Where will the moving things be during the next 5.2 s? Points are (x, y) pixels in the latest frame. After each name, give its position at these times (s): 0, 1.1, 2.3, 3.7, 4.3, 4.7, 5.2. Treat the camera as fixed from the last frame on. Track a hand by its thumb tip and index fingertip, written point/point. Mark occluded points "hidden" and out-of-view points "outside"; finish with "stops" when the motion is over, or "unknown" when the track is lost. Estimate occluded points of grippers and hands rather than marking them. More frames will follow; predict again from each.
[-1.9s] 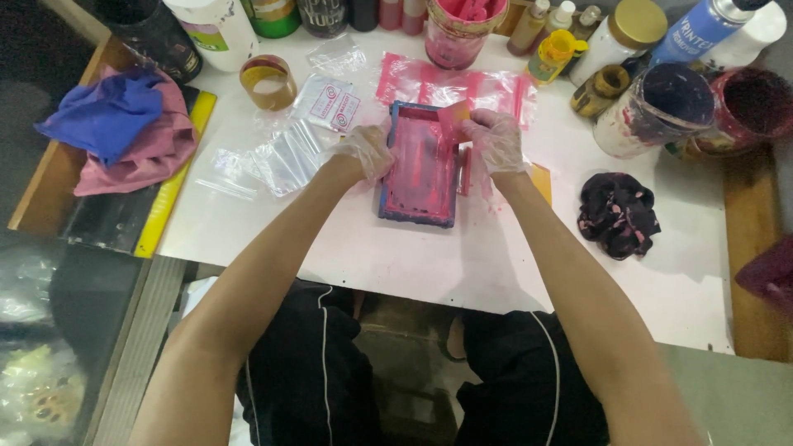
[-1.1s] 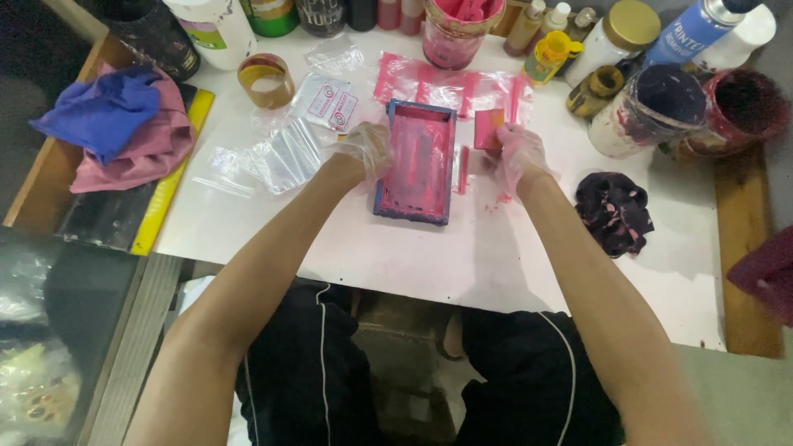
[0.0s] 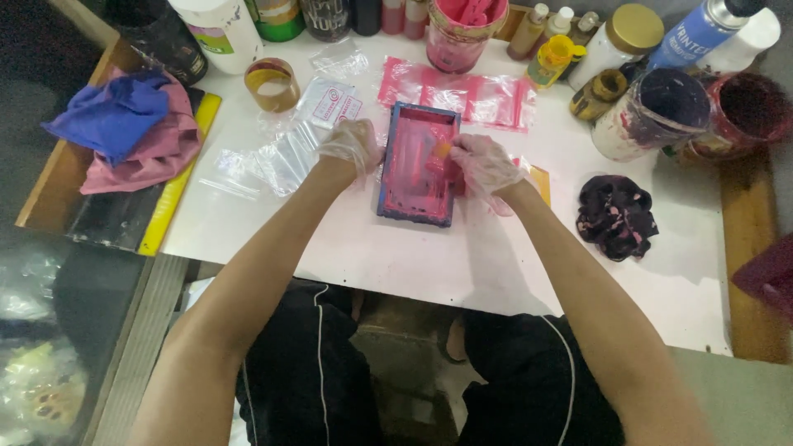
left hand: (384, 153)/(367, 150) (382, 154)/(365, 149) (371, 140)/(366, 136) (394, 172)/(392, 145) (396, 163)/(387, 143) (398, 156)/(384, 146) (405, 146)/(387, 150)

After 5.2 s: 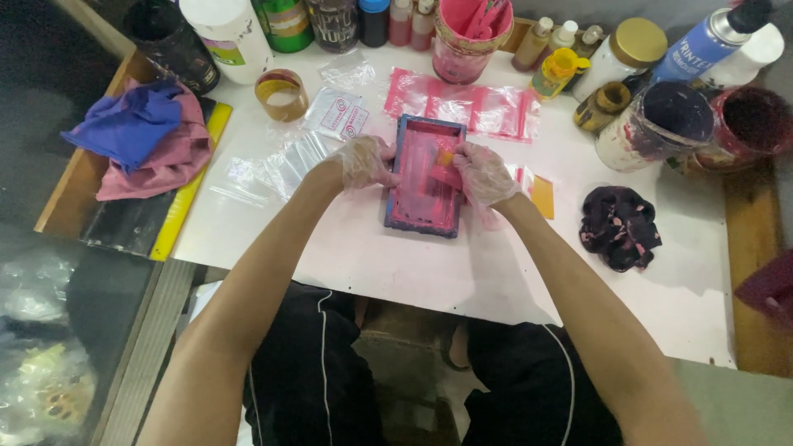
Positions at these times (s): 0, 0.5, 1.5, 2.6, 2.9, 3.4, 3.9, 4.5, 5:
small orange squeegee coated in pink ink: (444, 165) (445, 165) (446, 162) (426, 131) (417, 141) (420, 206) (424, 143) (422, 207) (442, 163)
left hand: (410, 157)/(392, 160) (400, 182)/(392, 162) (410, 155)/(393, 156) (398, 190)/(411, 132) (397, 190)/(407, 132) (399, 191)/(405, 142) (403, 195)/(406, 139) (404, 194)/(409, 136) (397, 192)/(408, 136)
right hand: (454, 156)/(451, 151) (453, 154)/(452, 149) (456, 152)/(451, 149) (438, 130)/(444, 130) (421, 143)/(427, 141) (422, 218)/(425, 211) (428, 144)/(436, 144) (424, 203)/(429, 199) (437, 182)/(447, 179)

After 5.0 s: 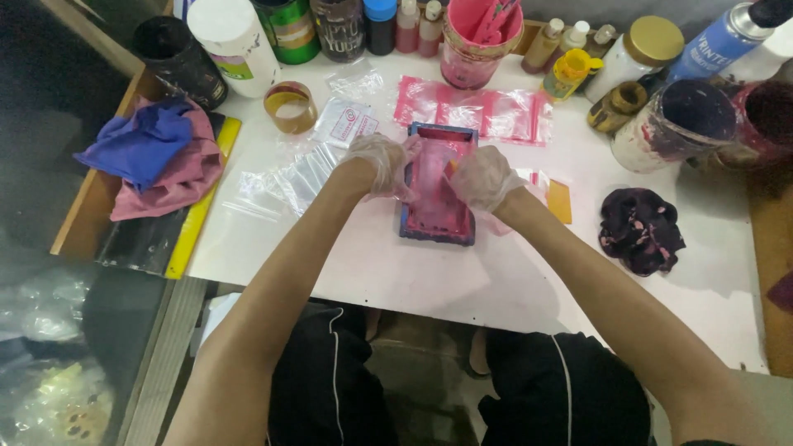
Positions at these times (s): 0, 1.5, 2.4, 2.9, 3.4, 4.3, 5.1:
small orange squeegee coated in pink ink: (454, 172) (447, 201) (427, 144) (440, 204) (433, 150) (457, 158) (431, 177)
right hand: (449, 191)/(459, 188) (449, 204)/(447, 201) (425, 152)/(429, 148) (446, 210)/(450, 206) (437, 151)/(442, 149) (461, 157)/(460, 150) (432, 181)/(439, 179)

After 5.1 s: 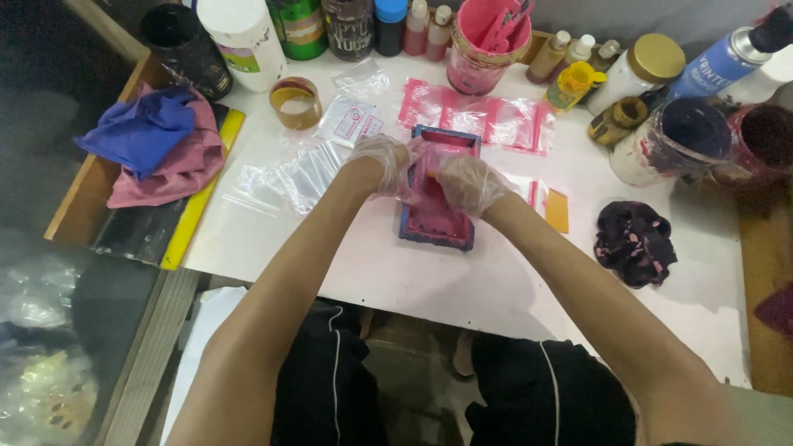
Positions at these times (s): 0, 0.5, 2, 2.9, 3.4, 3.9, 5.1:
blue screen-printing frame with pink ink: (441, 187) (441, 185) (446, 188) (440, 187) (440, 182) (441, 185) (389, 129)
small orange squeegee coated in pink ink: (434, 178) (434, 201) (449, 193) (453, 134) (453, 134) (453, 134) (378, 69)
left hand: (415, 204)/(423, 150) (414, 204)/(424, 151) (420, 206)/(431, 154) (414, 206)/(429, 146) (404, 135)/(396, 132) (409, 158)/(400, 172) (348, 122)/(341, 117)
right hand: (434, 182)/(441, 180) (429, 196)/(446, 198) (438, 191)/(446, 176) (522, 100)/(516, 88) (538, 115)/(526, 112) (517, 147)/(533, 117) (448, 163)/(466, 125)

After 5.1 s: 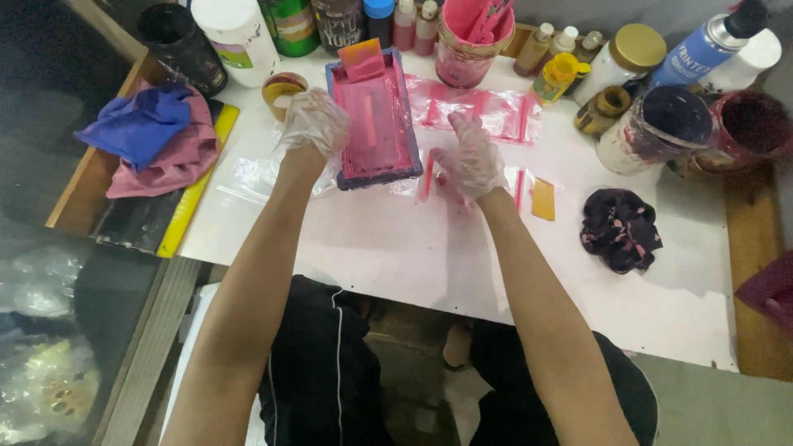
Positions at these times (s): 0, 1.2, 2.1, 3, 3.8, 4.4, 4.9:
blue screen-printing frame with pink ink: (374, 119) (416, 155) (422, 142) (429, 122) (375, 168) stops
small orange squeegee coated in pink ink: (362, 61) (428, 98) (443, 93) (447, 81) (392, 137) stops
left hand: (335, 113)/(328, 108) (382, 134)/(381, 139) (393, 129)/(391, 130) (387, 108)/(381, 114) (345, 154)/(348, 144) (357, 155)/(358, 134) (362, 155)/(360, 127)
right hand: (432, 152)/(449, 114) (444, 92)/(442, 84) (439, 88)/(439, 82) (452, 73)/(458, 68) (385, 131)/(392, 124) stops

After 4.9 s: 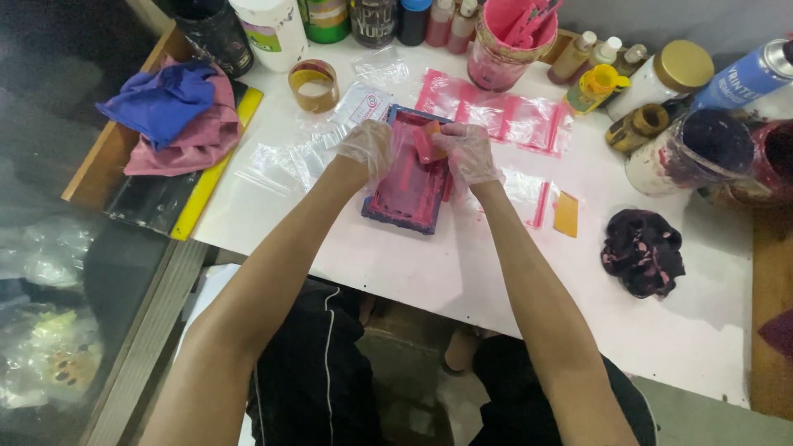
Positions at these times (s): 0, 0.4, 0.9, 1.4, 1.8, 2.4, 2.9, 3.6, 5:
small orange squeegee coated in pink ink: (429, 142) (427, 144) (428, 143) (427, 140) (420, 131) (410, 188) (422, 138) (412, 183) (421, 143)
left hand: (395, 156)/(394, 126) (400, 162)/(397, 124) (404, 160)/(396, 115) (383, 168)/(379, 157) (383, 165)/(386, 148) (384, 160)/(380, 152) (393, 165)/(389, 144) (393, 161)/(385, 145) (394, 165)/(395, 137)
right hand: (424, 137)/(429, 130) (426, 137)/(432, 130) (425, 137)/(433, 130) (428, 136)/(430, 132) (426, 129)/(430, 125) (413, 189)/(417, 186) (432, 135)/(438, 133) (407, 190)/(412, 177) (427, 146)/(427, 151)

